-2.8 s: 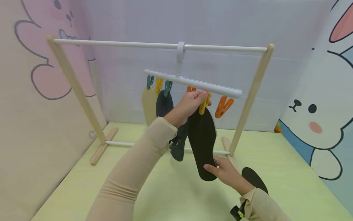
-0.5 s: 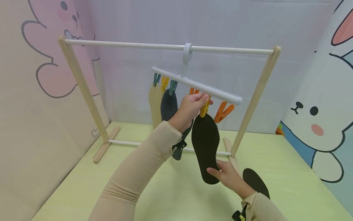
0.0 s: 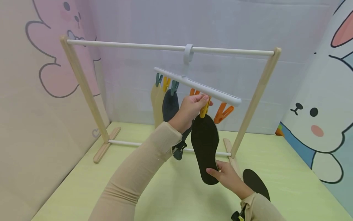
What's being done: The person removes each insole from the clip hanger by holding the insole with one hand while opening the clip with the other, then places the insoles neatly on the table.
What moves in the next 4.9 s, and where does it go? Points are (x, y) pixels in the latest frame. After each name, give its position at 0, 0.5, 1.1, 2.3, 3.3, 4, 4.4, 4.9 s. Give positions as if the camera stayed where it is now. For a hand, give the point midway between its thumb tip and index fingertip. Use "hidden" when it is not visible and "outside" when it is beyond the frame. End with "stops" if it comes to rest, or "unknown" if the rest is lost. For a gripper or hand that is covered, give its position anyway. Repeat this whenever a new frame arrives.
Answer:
black insole: (205, 148) (206, 148) (208, 150) (212, 152) (219, 157) (226, 161) (231, 163) (240, 168)
right hand: (204, 169) (206, 171) (207, 172) (211, 174) (220, 181) (226, 183) (232, 186) (240, 191)

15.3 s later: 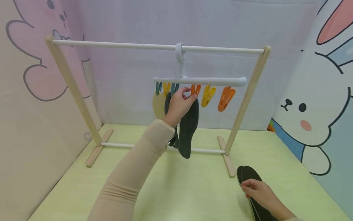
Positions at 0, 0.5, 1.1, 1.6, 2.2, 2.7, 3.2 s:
dark blue-gray insole: (188, 126) (188, 126) (188, 126) (188, 126) (186, 140) (185, 141) hidden
right hand: (240, 186) (233, 183) (214, 171) (201, 162) (193, 155) (188, 156) unknown

